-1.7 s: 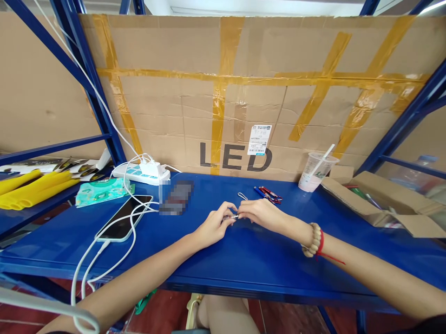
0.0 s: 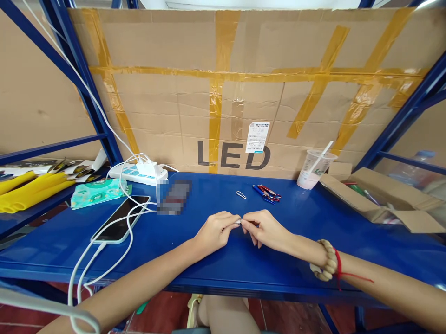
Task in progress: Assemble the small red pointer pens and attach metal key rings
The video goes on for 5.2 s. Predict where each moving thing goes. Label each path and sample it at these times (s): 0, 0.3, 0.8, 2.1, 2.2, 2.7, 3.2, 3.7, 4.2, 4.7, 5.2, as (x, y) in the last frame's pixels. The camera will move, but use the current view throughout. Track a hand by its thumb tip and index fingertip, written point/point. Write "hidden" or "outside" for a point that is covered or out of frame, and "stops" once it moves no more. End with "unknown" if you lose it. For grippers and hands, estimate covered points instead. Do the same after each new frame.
small silver pointer pen: (237, 222) (233, 216) (229, 214) (229, 216) (230, 217) (230, 219) (228, 219) (229, 219) (233, 215) (236, 220) (232, 215)
left hand: (237, 222)/(242, 224) (235, 217)/(240, 220) (233, 214)/(238, 216) (235, 217)/(237, 216) (236, 218)/(238, 217) (237, 219)/(236, 221) (235, 221)/(229, 223) (237, 220)/(236, 218) (235, 216)/(239, 220) (237, 221)/(237, 229) (234, 217)/(240, 216)
right hand: (238, 220)/(246, 234) (232, 215)/(241, 227) (241, 213)/(238, 212) (240, 216)/(240, 213) (242, 216)/(242, 217) (241, 214)/(241, 218) (237, 215)/(239, 221) (240, 217)/(240, 221) (241, 214)/(243, 217) (246, 217)/(247, 224) (230, 213)/(240, 225)

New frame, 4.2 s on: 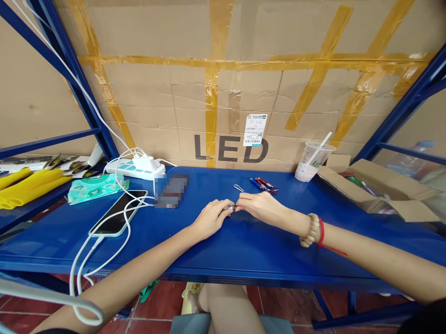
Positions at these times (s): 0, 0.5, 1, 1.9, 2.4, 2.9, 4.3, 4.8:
small silver pointer pen: (229, 208) (232, 212) (229, 207) (229, 210) (228, 209) (225, 204) (228, 207) (222, 199)
left hand: (232, 208)/(235, 212) (233, 213)/(234, 221) (230, 210)/(236, 209) (229, 211)/(232, 214) (229, 211)/(233, 212) (228, 206)/(233, 207) (229, 210)/(233, 210) (224, 199)/(228, 204)
right hand: (237, 207)/(240, 210) (242, 210)/(244, 216) (226, 205)/(236, 217) (237, 205)/(240, 208) (226, 209)/(235, 218) (228, 206)/(236, 210) (229, 209)/(232, 211) (237, 190)/(239, 185)

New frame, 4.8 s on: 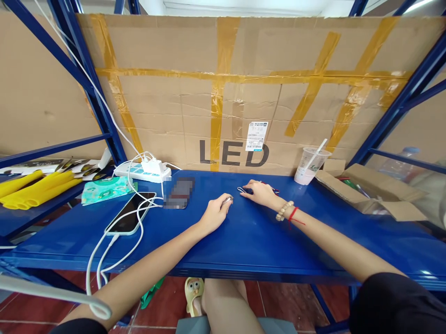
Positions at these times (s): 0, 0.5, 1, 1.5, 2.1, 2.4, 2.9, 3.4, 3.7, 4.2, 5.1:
small silver pointer pen: (229, 199) (231, 198) (227, 197) (229, 197) (230, 202) (236, 199) (242, 198) (246, 200) (248, 196) (246, 198) (243, 201)
silver metal carabiner key ring: (242, 190) (239, 191) (240, 191) (238, 190) (231, 193) (240, 189) (257, 184) (259, 191) (259, 200) stops
left hand: (231, 200)/(234, 204) (232, 199)/(234, 205) (231, 197)/(232, 203) (236, 197)/(234, 203) (238, 195)/(238, 201) (241, 184)/(242, 200) (248, 184)/(248, 194) (254, 189)/(253, 196) (253, 191)/(252, 198) (251, 203)/(251, 197) (244, 190)/(240, 183)
right hand: (241, 192)/(243, 188) (237, 192)/(232, 190) (242, 192)/(242, 195) (240, 193)/(236, 192) (233, 193)/(228, 195) (239, 190)/(232, 189) (257, 187)/(250, 185) (254, 193)/(251, 187) (255, 192)/(248, 189) (245, 192)/(236, 193) (243, 195)/(249, 211)

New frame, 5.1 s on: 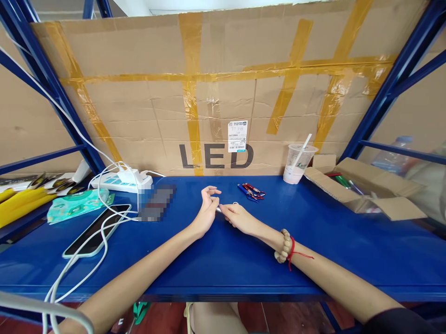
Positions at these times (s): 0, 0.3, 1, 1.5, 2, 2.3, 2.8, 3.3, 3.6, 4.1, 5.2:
small silver pointer pen: (218, 210) (219, 207) (226, 205) (224, 205) (222, 201) (221, 204) (225, 203) (226, 208) (227, 210) (224, 204) (225, 209)
left hand: (219, 197)/(216, 190) (218, 191)/(218, 196) (233, 204)/(235, 204) (228, 201)/(225, 207) (227, 202)/(229, 204) (229, 204)/(226, 202) (224, 204)/(230, 203) (223, 209)/(230, 210) (225, 213)/(233, 210) (223, 206)/(229, 208) (225, 210)/(233, 208)
right hand: (217, 203)/(226, 220) (219, 209)/(213, 197) (232, 190)/(225, 181) (228, 205)/(228, 205) (232, 198)/(235, 200) (235, 194)/(235, 196) (233, 197)/(233, 200) (231, 206)/(232, 209) (231, 206)/(235, 217) (229, 201)/(231, 204) (227, 206)/(235, 219)

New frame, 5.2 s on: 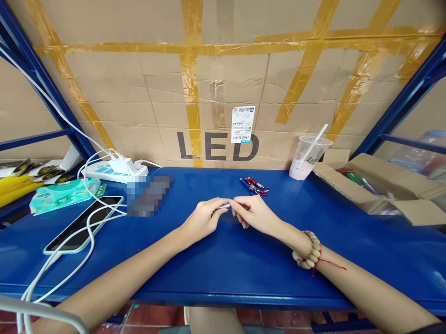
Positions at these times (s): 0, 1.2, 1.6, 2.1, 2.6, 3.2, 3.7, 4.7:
small silver pointer pen: (225, 206) (223, 206) (223, 207) (220, 206) (217, 203) (220, 207) (217, 203) (219, 206)
left hand: (225, 208)/(234, 205) (225, 207)/(232, 205) (226, 207)/(231, 208) (220, 206)/(218, 212) (219, 203)/(221, 202) (223, 208)/(225, 208) stops
right hand: (228, 203)/(235, 217) (227, 204)/(230, 208) (235, 202)/(235, 204) (227, 200)/(230, 206) (218, 203)/(223, 203) (226, 204)/(234, 215) (224, 204)/(227, 200) (223, 205)/(225, 207)

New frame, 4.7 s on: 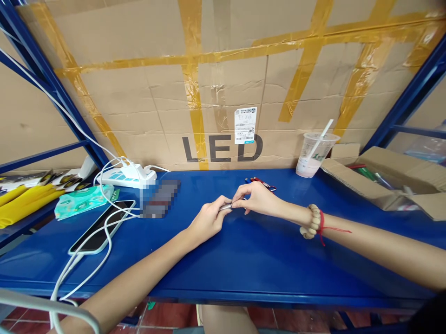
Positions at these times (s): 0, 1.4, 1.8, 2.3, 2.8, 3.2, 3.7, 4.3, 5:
silver metal carabiner key ring: hidden (238, 200) (235, 206) (234, 212) (240, 202) (236, 197) (234, 201) (239, 220) (241, 216)
left hand: (229, 208)/(233, 206) (235, 202)/(235, 208) (235, 202)/(236, 209) (235, 207)/(238, 209) (230, 202)/(235, 204) (230, 205)/(236, 207) (227, 201)/(234, 202) (232, 211)/(238, 213) (235, 212)/(236, 197)
right hand: (230, 205)/(232, 207) (243, 204)/(238, 204) (240, 210)/(234, 209) (238, 218)/(237, 217) (242, 205)/(242, 211) (237, 200)/(238, 209) (234, 205)/(231, 211) (231, 213)/(221, 201) (229, 203)/(226, 211)

